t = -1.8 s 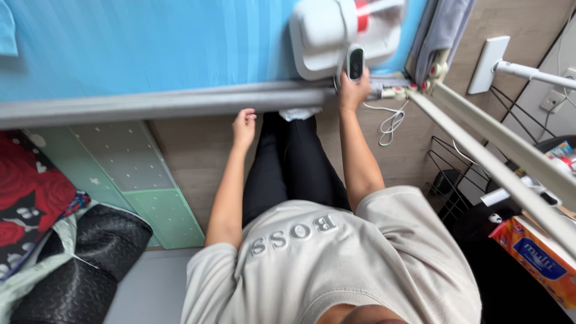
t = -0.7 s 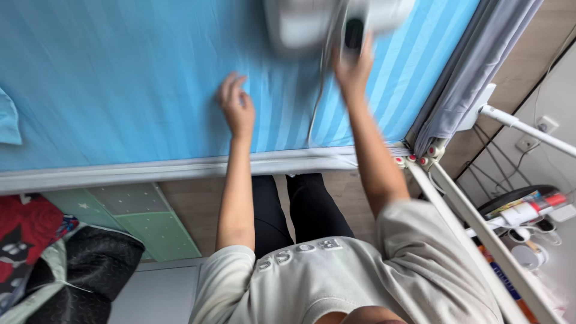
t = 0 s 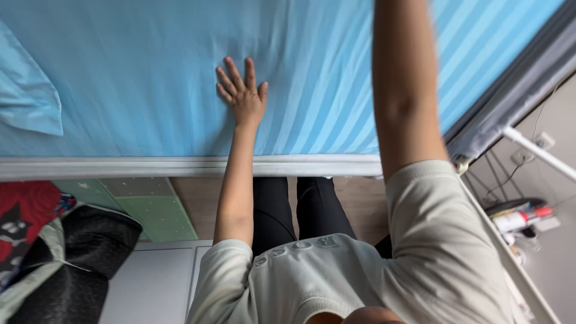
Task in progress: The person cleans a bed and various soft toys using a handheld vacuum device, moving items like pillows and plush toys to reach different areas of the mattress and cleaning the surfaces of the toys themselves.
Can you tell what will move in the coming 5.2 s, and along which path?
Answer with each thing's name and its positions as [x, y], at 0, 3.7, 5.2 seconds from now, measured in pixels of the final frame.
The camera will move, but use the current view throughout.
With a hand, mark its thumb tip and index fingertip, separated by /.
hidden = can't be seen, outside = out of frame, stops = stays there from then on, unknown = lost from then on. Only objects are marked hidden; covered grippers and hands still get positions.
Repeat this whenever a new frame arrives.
left hand: [266, 82]/[248, 61] [256, 44]/[229, 18] [319, 11]/outside

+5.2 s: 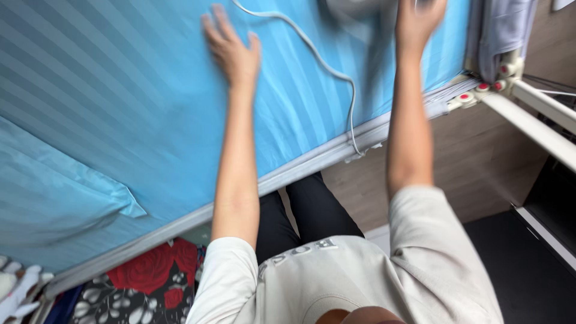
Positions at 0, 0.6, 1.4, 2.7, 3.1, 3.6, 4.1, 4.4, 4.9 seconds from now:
white handheld mattress vacuum: [369, 7] outside [170, 45] [69, 64] outside [10, 42] [39, 71] [21, 61] outside
left hand: [244, 29]/outside [263, 75]/[259, 78] [145, 116]/[142, 115] [164, 94]/[173, 91] [117, 129]/[124, 127] outside outside outside/[32, 290] outside
right hand: outside outside [211, 76]/[213, 66] [115, 78]/[108, 67] [47, 45]/[48, 31] [67, 70]/[62, 60] [90, 93]/[85, 80] [77, 85]/[78, 75] [7, 95]/[5, 78]

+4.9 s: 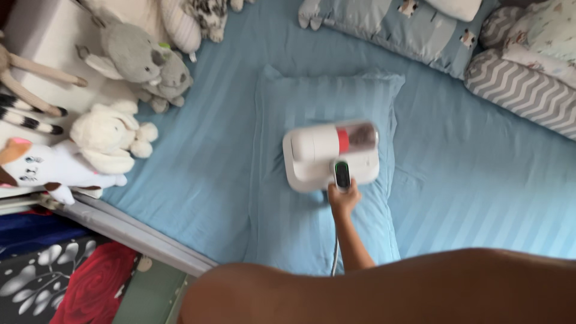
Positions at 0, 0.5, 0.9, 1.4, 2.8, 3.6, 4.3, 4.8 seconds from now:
white handheld mattress vacuum: [331, 157] [328, 74] [332, 136] [332, 170] [373, 246] [365, 148] [433, 323] outside
blue striped pillow: [324, 176] [324, 176] [324, 176] [324, 176] [365, 159] [367, 160] [466, 250] [556, 314]
left hand: [366, 242]/[374, 227] [353, 205]/[394, 200] [280, 201]/[274, 193] [297, 233]/[283, 214] [282, 240]/[254, 227] [284, 229]/[262, 219] [361, 258]/[355, 240] outside
right hand: [334, 182]/[343, 180] [326, 97]/[337, 93] [328, 162]/[337, 158] [330, 197]/[337, 197] [373, 277]/[381, 274] [364, 175]/[376, 168] outside outside

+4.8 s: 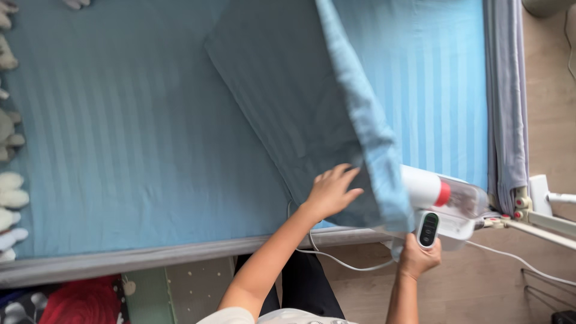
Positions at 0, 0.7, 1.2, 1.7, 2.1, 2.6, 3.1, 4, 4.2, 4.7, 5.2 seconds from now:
white handheld mattress vacuum: [436, 207] [382, 193] [360, 81] [317, 55] [320, 158] [255, 61] [246, 146] [149, 101] [147, 104] [197, 190] [101, 172]
blue striped pillow: [311, 108] [327, 117] [329, 113] [327, 108] [262, 88] stops
left hand: [358, 194]/[356, 170] [327, 218]/[317, 216] [315, 221]/[307, 222] [312, 221]/[304, 219] [271, 216]/[270, 212] [273, 206]/[272, 204] [226, 213]/[216, 211] [215, 206]/[207, 202] [216, 207]/[207, 204] [176, 231]/[169, 231] [153, 233]/[145, 231]
right hand: [415, 232]/[422, 235] [380, 220]/[386, 220] [366, 108]/[370, 105] [321, 79]/[326, 74] [328, 185]/[334, 181] [262, 84]/[268, 79] [258, 169]/[265, 151] [161, 118]/[163, 108] [163, 122]/[164, 113] [218, 203]/[218, 194] [119, 183]/[125, 174]

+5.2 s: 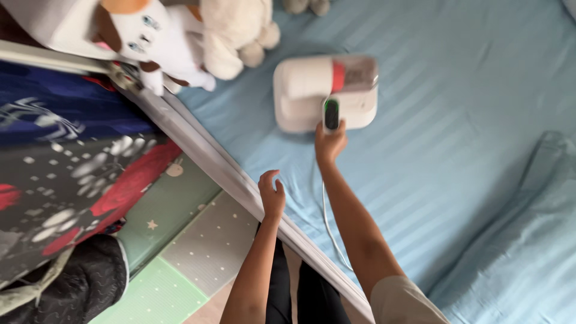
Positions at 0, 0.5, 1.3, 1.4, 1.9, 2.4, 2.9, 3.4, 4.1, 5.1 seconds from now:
white handheld mattress vacuum: [326, 94] [338, 68] [320, 46] [316, 48] [330, 173] [404, 254] [368, 159] [372, 197] [435, 248] [408, 82]
cream plush bunny: [236, 32] [252, 24] [234, 163] [234, 171] [237, 127] [341, 161] [321, 108] [337, 114] [377, 111] [342, 134]
white and orange plush cat: [155, 43] [155, 43] [158, 75] [156, 83] [168, 68] stops
left hand: [277, 183]/[277, 173] [269, 57]/[232, 11] [181, 176]/[190, 167] [184, 188]/[190, 175] [213, 148]/[202, 130] [300, 167]/[296, 161] [301, 142]/[293, 116] [324, 129]/[301, 114] [386, 166]/[365, 142] [326, 154]/[326, 139]
right hand: [321, 122]/[333, 122] [324, 95]/[345, 101] [307, 77]/[318, 76] [305, 81]/[317, 77] [330, 208]/[339, 206] [400, 286]/[409, 283] [374, 198]/[381, 196] [380, 231]/[387, 226] [415, 291]/[425, 291] [405, 110]/[415, 109]

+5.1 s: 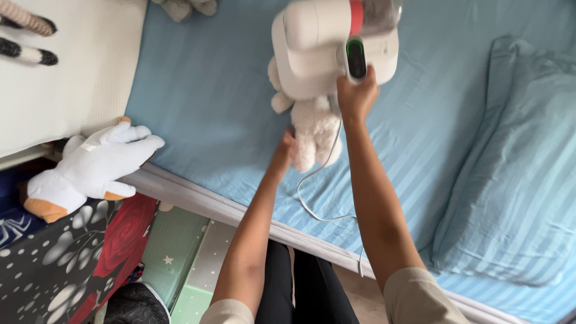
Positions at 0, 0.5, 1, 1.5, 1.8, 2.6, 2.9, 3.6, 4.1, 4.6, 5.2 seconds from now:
white handheld mattress vacuum: [336, 47] [344, 146] [343, 64] [343, 165] [378, 192] [383, 169] [402, 117] [370, 190] [387, 163] [354, 242] [430, 287]
cream plush bunny: [308, 112] [318, 103] [300, 115] [305, 108] [322, 114] [343, 137] [334, 148] [343, 151] [330, 175] [338, 156] [435, 190]
left hand: [301, 144]/[294, 130] [288, 124]/[290, 114] [286, 129]/[291, 130] [282, 133]/[286, 128] [295, 132]/[290, 120] [321, 194]/[315, 179] [313, 186]/[312, 177] [307, 198]/[307, 187] [316, 180]/[310, 172] [314, 178]/[314, 171] [357, 204]/[359, 193]
right hand: [347, 75]/[356, 69] [348, 182]/[353, 180] [350, 99]/[357, 92] [343, 200]/[350, 193] [371, 226]/[379, 221] [378, 203]/[384, 200] [396, 147]/[402, 147] [357, 225]/[364, 223] [382, 193]/[387, 189] [349, 275]/[356, 271] [407, 322]/[417, 321]

